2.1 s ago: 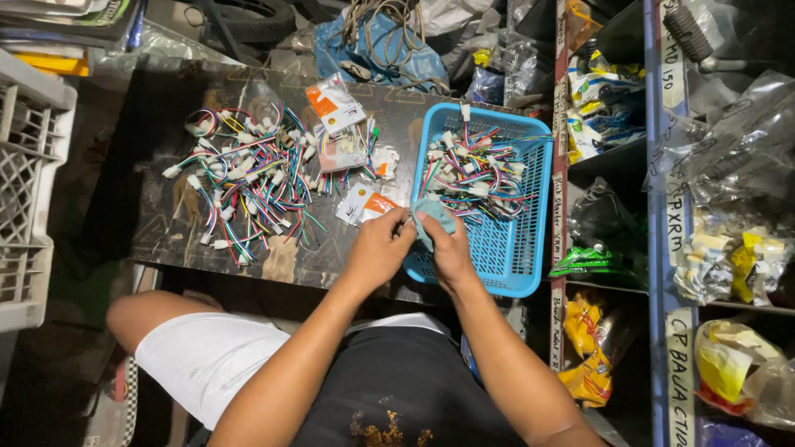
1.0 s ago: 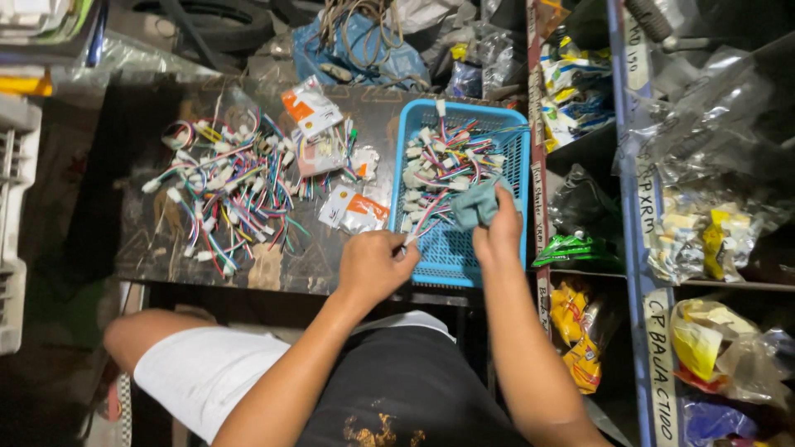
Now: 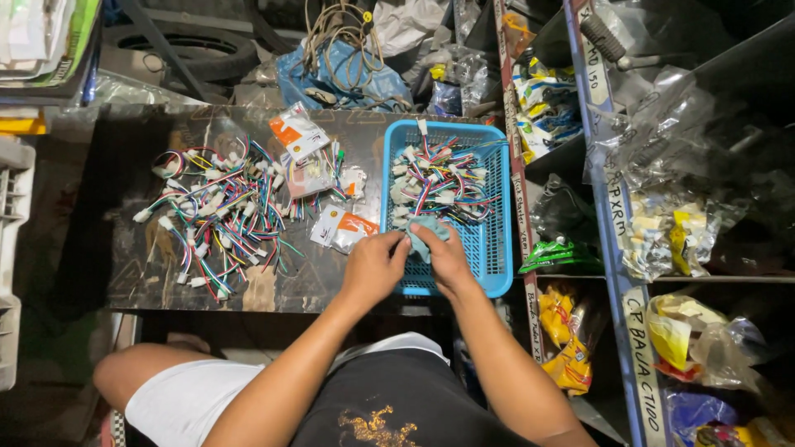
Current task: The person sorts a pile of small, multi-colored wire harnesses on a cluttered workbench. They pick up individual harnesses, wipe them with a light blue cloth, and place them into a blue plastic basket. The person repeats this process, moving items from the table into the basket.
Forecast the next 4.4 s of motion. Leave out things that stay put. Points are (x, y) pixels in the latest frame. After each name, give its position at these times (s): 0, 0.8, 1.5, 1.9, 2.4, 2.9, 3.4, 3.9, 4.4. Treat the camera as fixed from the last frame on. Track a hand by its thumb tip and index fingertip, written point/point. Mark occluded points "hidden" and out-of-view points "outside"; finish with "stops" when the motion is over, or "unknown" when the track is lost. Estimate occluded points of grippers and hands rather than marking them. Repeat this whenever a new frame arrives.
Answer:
light blue cloth: (426, 233) (457, 210) (429, 240) (466, 238) (469, 226) (366, 251) (266, 251) (260, 245) (288, 243)
multi-colored wire harness: (405, 238) (417, 213) (404, 223) (421, 229) (426, 238) hidden hidden hidden hidden
multi-colored wire harness: hidden hidden hidden hidden hidden hidden hidden (236, 240) (271, 231)
left hand: (406, 242)/(407, 244) (404, 245)/(408, 248) (403, 231)/(399, 226) (399, 221)/(400, 230) (424, 250)/(413, 229) (357, 262)/(352, 249) (243, 252)/(234, 242) (234, 248)/(233, 235) (274, 234)/(285, 234)
right hand: (410, 223)/(413, 229) (474, 183)/(469, 190) (416, 232)/(423, 233) (461, 217)/(474, 206) (463, 210)/(467, 205) (362, 251)/(360, 244) (268, 260)/(256, 240) (261, 248)/(257, 238) (281, 243)/(282, 237)

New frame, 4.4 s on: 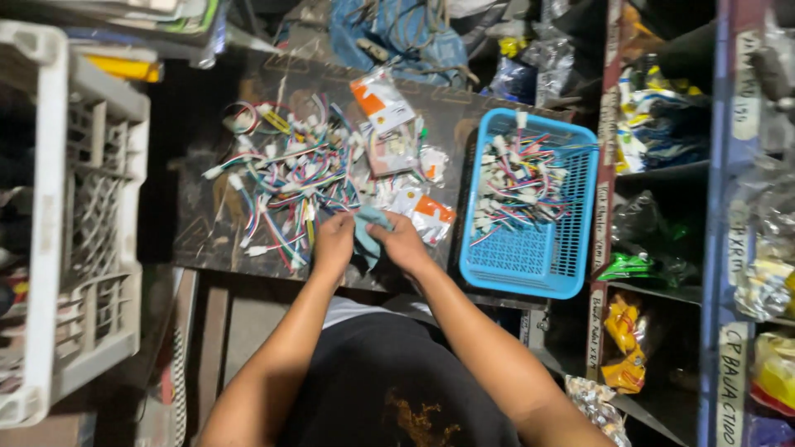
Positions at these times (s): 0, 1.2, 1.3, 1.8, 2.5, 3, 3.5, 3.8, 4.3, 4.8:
light blue cloth: (370, 228) (491, 219) (487, 216) (468, 208) (497, 189) (521, 173) (516, 205) (495, 212) (504, 215) (531, 215)
multi-colored wire harness: (352, 212) (468, 242) (462, 238) (459, 211) (480, 205) (501, 202) (498, 234) (459, 173) (482, 156) (480, 163)
left hand: (353, 215)/(362, 216) (476, 252)/(483, 247) (473, 251)/(475, 242) (461, 237)/(451, 239) (476, 204)/(473, 210) (507, 219)/(493, 227) (486, 177)/(486, 185) (430, 133)/(446, 135) (488, 183)/(482, 185) (494, 182)/(495, 187)
right hand: (365, 229)/(363, 221) (469, 235)/(477, 204) (469, 234)/(473, 211) (461, 220)/(458, 207) (491, 188)/(486, 205) (523, 178)/(516, 176) (505, 205)/(509, 220) (488, 226)/(486, 233) (497, 228)/(497, 234) (531, 215)/(526, 224)

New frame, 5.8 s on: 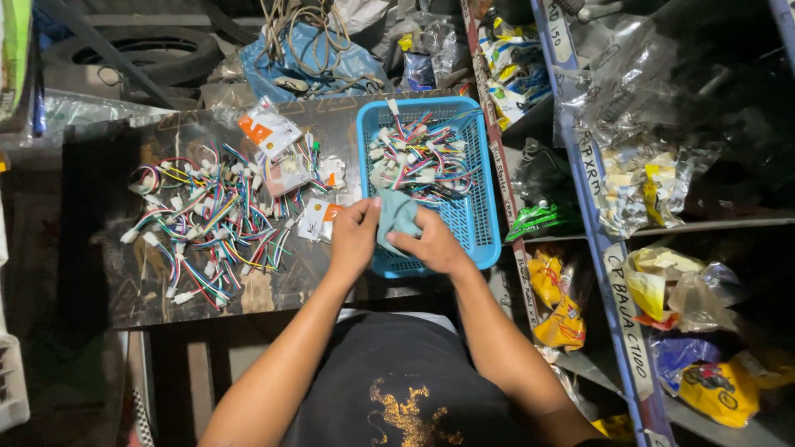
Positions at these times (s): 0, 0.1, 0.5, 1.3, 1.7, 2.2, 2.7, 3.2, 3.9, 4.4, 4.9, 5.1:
light blue cloth: (396, 219) (401, 209) (431, 205) (402, 192) (411, 204) (415, 205) (338, 241) (365, 236) (478, 190) (430, 195) (310, 205) (288, 210)
multi-colored wire harness: (376, 201) (379, 203) (416, 196) (408, 199) (384, 207) (336, 212) (303, 197) (315, 207) (437, 178) hidden hidden hidden
left hand: (377, 202)/(388, 213) (380, 206)/(390, 207) (403, 229)/(412, 227) (396, 205)/(389, 225) (382, 214)/(373, 228) (331, 191)/(334, 217) (264, 174)/(284, 212) (249, 170)/(280, 206) (421, 189)/(424, 173) (378, 210)/(382, 208) (245, 230)/(238, 219) (206, 237)/(205, 220)
right hand: (387, 242)/(390, 232) (390, 231)/(391, 220) (446, 204)/(438, 190) (422, 167)/(411, 168) (415, 173)/(414, 197) (435, 186)/(430, 199) (322, 216)/(325, 241) (361, 207)/(367, 228) (493, 176)/(492, 178) (430, 197)/(434, 191) (297, 196)/(304, 198) (291, 208)/(291, 192)

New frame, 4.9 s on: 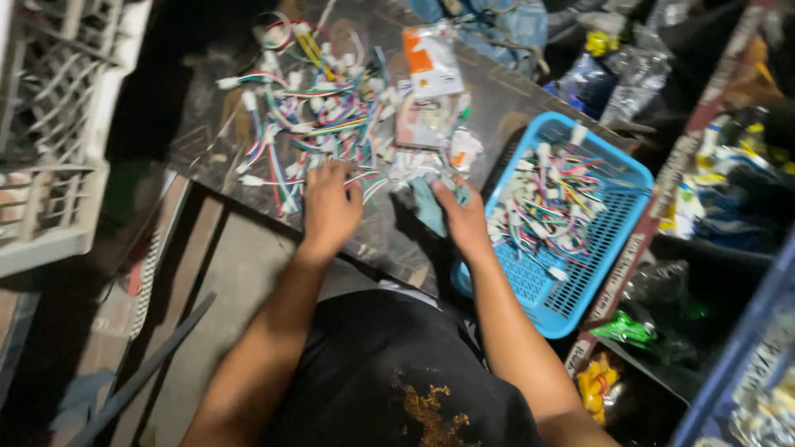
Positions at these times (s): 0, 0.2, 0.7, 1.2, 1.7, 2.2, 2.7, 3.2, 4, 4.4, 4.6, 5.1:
light blue cloth: (432, 202) (402, 184) (407, 199) (457, 219) (516, 269) (561, 271) (569, 265) (587, 260) (542, 282) (554, 291) (554, 287) (543, 281)
multi-colored wire harness: hidden hidden (336, 153) (428, 196) (479, 233) (510, 237) (512, 234) (500, 252) (495, 245) (494, 255) (493, 207) (506, 251)
left hand: (356, 186)/(355, 170) (313, 165)/(321, 146) (348, 150)/(341, 147) (432, 222)/(435, 227) (493, 263)/(494, 275) (528, 266)/(527, 275) (545, 263)/(541, 275) (542, 256)/(536, 244) (549, 262)/(545, 249) (553, 261)/(554, 256) (506, 199)/(509, 211) (547, 259)/(542, 242)
right hand: (427, 186)/(430, 191) (407, 185)/(415, 167) (412, 194)/(416, 177) (439, 230)/(450, 215) (500, 262)/(512, 262) (559, 265)/(553, 272) (565, 256)/(565, 253) (594, 252)/(586, 246) (536, 269)/(537, 268) (546, 273)/(546, 271) (550, 277)/(549, 277) (552, 277)/(544, 269)

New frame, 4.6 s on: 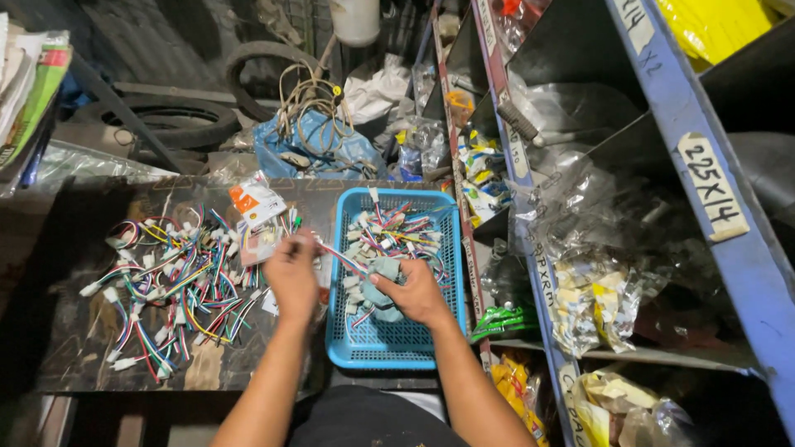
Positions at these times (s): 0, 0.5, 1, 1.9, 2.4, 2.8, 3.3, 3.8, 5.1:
light blue cloth: (383, 287) (386, 290) (388, 300) (387, 303) (385, 296) (430, 297) (324, 318) (206, 305) (319, 272)
multi-colored wire harness: (343, 258) (381, 290) (386, 306) (375, 274) (370, 279) (399, 287) (417, 295) stops
multi-colored wire harness: hidden hidden hidden hidden hidden hidden hidden (153, 299) (314, 291)
left hand: (311, 238)/(313, 244) (371, 270)/(363, 259) (385, 276)/(375, 266) (380, 282)/(376, 268) (354, 274)/(357, 271) (373, 301)/(366, 287) (301, 316)/(308, 315) (157, 295)/(159, 288) (303, 296)/(309, 304)
right hand: (373, 280)/(375, 281) (389, 282)/(383, 281) (382, 290)/(387, 300) (382, 285)/(376, 277) (384, 284)/(383, 277) (431, 288)/(432, 282) (325, 315)/(326, 311) (219, 301)/(213, 287) (333, 263)/(323, 279)

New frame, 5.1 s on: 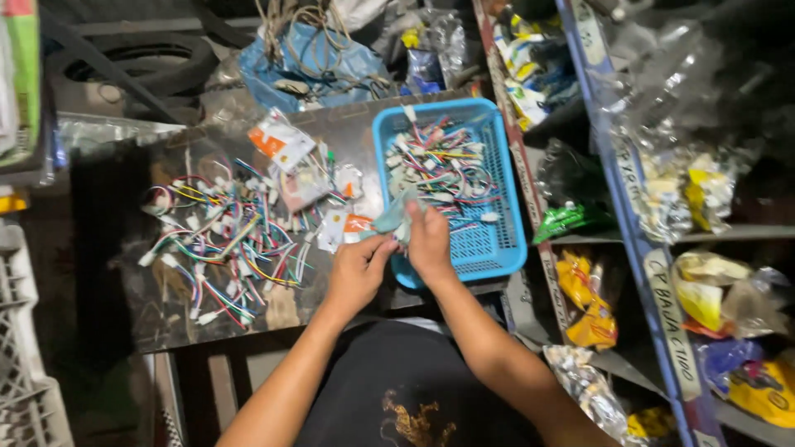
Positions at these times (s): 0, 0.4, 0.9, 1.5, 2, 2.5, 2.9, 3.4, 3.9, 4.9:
light blue cloth: (396, 216) (453, 186) (449, 211) (436, 200) (451, 240) (514, 230) (428, 233) (304, 272) (301, 259) (381, 209)
multi-colored wire harness: (399, 236) (430, 232) (461, 224) (451, 213) (439, 220) (467, 208) hidden hidden hidden hidden
multi-colored wire harness: hidden hidden hidden hidden hidden hidden hidden hidden (273, 247) (391, 245)
left hand: (392, 244)/(400, 249) (408, 224)/(423, 233) (461, 227)/(466, 229) (438, 213)/(431, 232) (445, 230)/(443, 215) (443, 215)/(439, 197) (400, 250)/(399, 235) (297, 292)/(301, 288) (272, 269)/(279, 268) (386, 231)/(372, 259)
right hand: (410, 204)/(401, 222) (492, 185)/(464, 171) (468, 193)/(455, 200) (452, 187)/(447, 206) (444, 223)/(451, 240) (527, 208)/(522, 222) (448, 218)/(435, 217) (308, 259)/(289, 248) (277, 237)/(288, 224) (393, 209)/(388, 220)

